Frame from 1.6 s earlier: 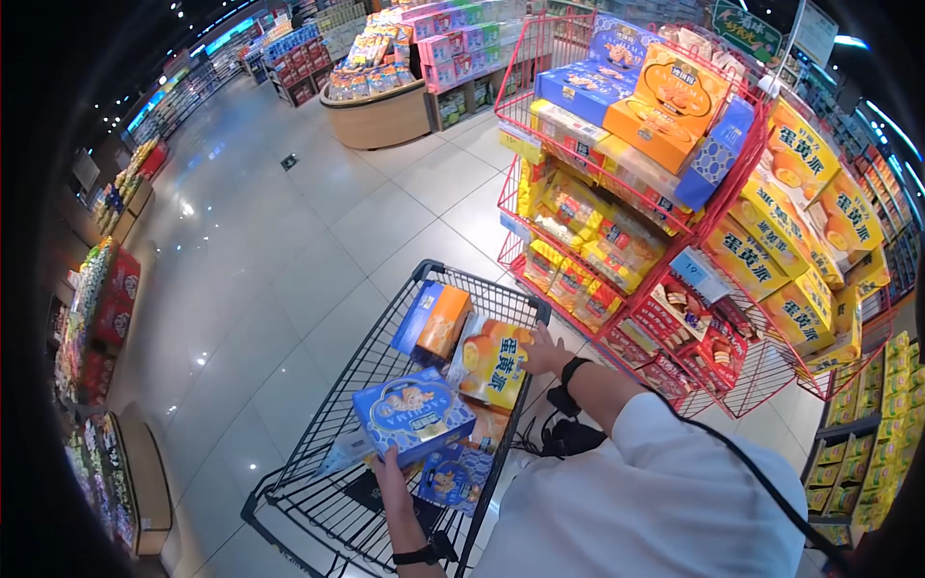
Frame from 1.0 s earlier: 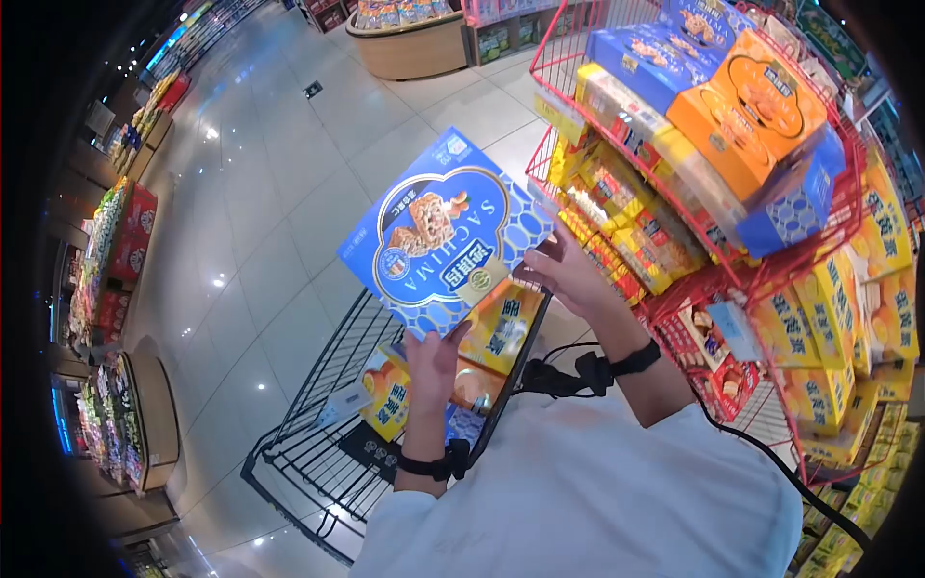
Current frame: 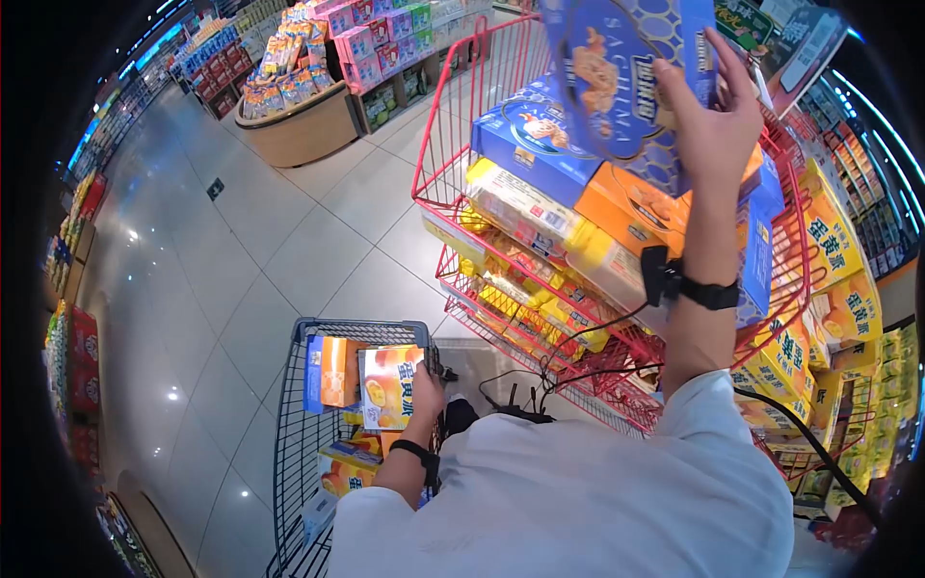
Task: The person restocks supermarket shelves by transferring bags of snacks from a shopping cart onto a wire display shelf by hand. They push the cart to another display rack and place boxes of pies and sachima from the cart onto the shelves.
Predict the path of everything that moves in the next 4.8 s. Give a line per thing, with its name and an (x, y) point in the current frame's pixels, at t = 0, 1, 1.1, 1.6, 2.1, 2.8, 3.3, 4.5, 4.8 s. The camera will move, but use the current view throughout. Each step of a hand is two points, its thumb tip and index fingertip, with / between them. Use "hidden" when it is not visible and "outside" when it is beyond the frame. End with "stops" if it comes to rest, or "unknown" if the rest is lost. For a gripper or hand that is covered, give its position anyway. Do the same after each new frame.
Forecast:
blue sachima box: (630, 79) (587, 62) (590, 63) (587, 72) (625, 67) stops
blue sachima box: (315, 373) (315, 373) (315, 373) (315, 373) (315, 373) (379, 286) (324, 310) (463, 410) (478, 228)
left hand: (435, 375)/(429, 367) (409, 341)/(405, 335) (411, 335)/(407, 330) (422, 316)/(421, 311) (415, 309)/(414, 308) (331, 296)/(318, 272) (289, 314)/(268, 300) (455, 234)/(511, 240) (427, 152)/(484, 163)
right hand: (664, 66)/(703, 35) (582, 39)/(569, 14) (590, 38)/(576, 14) (619, 56)/(611, 17) (474, 113)/(438, 80) (418, 238)/(393, 206) (388, 274)/(368, 246) (510, 362)/(436, 352) (657, 264)/(609, 231)

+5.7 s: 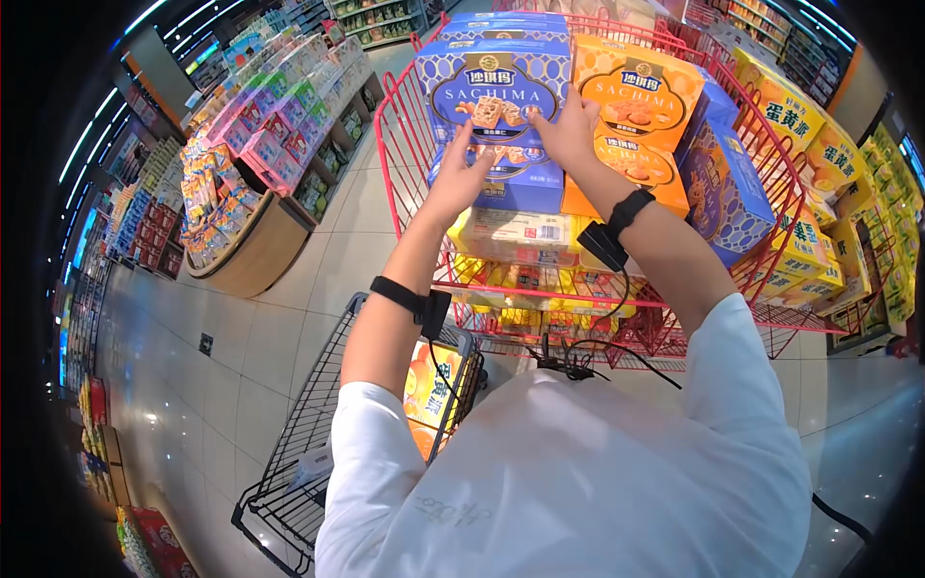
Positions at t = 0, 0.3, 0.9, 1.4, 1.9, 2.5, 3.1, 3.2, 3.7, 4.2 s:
blue sachima box: (493, 98) (492, 89) (507, 86) (515, 79) stops
blue sachima box: hidden hidden hidden (372, 356) (372, 356) (372, 356) (378, 369) (367, 374) (310, 434) (343, 399)
orange sachima box: (376, 352) (376, 352) (376, 352) (376, 352) (412, 356) (395, 362) (367, 332) (364, 329) (360, 344) hidden
left hand: (492, 153)/(468, 124) (493, 135)/(472, 112) (328, 270)/(343, 255) (377, 388)/(381, 387) (400, 379)/(407, 380) (396, 375)/(408, 383) (384, 375)/(385, 380) (376, 381)/(372, 393) (334, 447)/(319, 466) (341, 438)/(346, 424)
right hand: (529, 115)/(565, 86) (520, 85)/(492, 46) (488, 107)/(476, 58) (432, 358)/(404, 338) (419, 369)/(401, 348) (390, 349)/(367, 343) (384, 331)/(367, 304) (376, 329)/(361, 304) (366, 342)/(342, 327) (373, 342)/(367, 339)

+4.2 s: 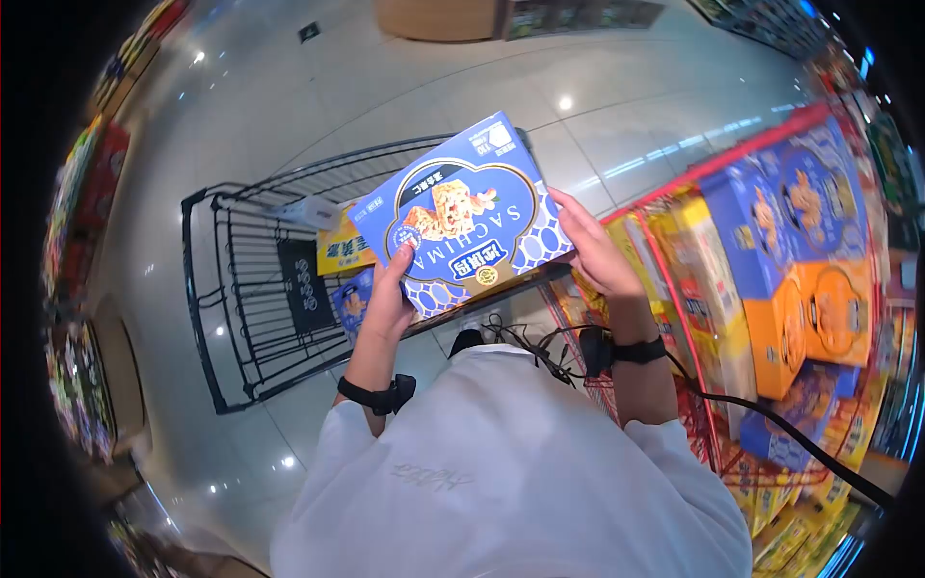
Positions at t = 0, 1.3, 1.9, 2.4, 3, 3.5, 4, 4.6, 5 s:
blue sachima box: (460, 217) (811, 211) (817, 206) (812, 202) (810, 212) stops
yellow egg pie box: (489, 256) (489, 256) (489, 256) (489, 256) (484, 250) (490, 251) (489, 261) (493, 265) (510, 269)
left hand: (407, 245)/(414, 231) (729, 270)/(763, 240) (731, 268)/(761, 241) (419, 183)/(420, 179) (463, 255)/(445, 252) (471, 248)/(454, 224) (469, 251)/(461, 230) (458, 281)/(441, 254) (477, 301)/(468, 265)
right hand: (557, 211)/(540, 195) (825, 237)/(855, 195) (825, 238)/(871, 218) (786, 247)/(815, 248) (769, 314)/(803, 315) (677, 293)/(683, 275) (655, 303)/(662, 281) (688, 369)/(691, 353) (687, 415)/(693, 401)

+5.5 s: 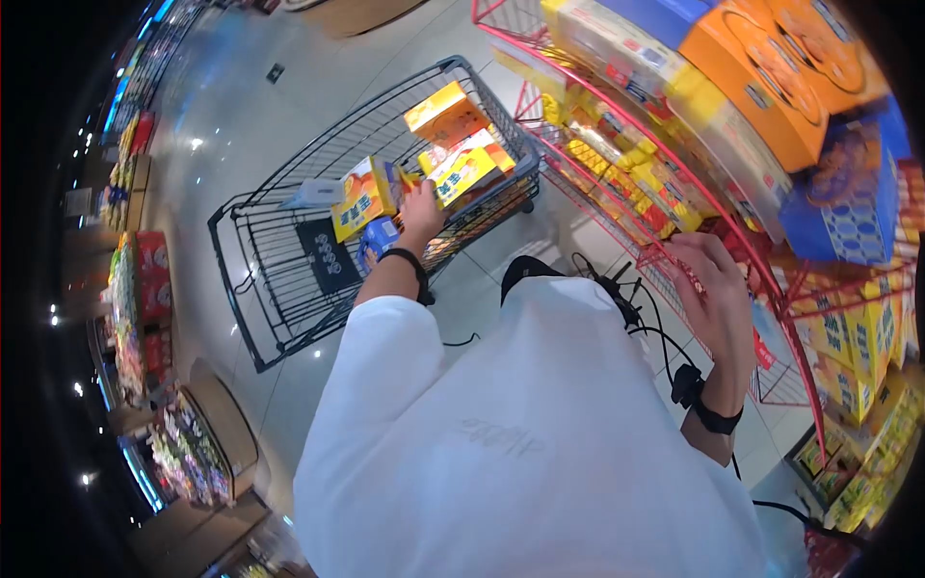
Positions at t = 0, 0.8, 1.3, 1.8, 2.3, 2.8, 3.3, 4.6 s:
yellow egg pie box: (465, 169) (442, 270) (665, 443) (865, 490) (886, 427) (884, 428) (888, 409) (857, 394)
yellow egg pie box: hidden (486, 295) (486, 295) (486, 295) (486, 295) (486, 295) (486, 295) (449, 349)
left hand: (449, 214)/(430, 185) (420, 300)/(392, 276) (593, 475)/(578, 435) (811, 536)/(829, 494) (840, 451)/(872, 443) (859, 425)/(879, 422) (795, 460)/(822, 451) (437, 348)/(432, 341)
right hand: (678, 270)/(676, 251) (655, 487)/(681, 463) (708, 527)/(761, 493) (836, 539)/(854, 516) unknown

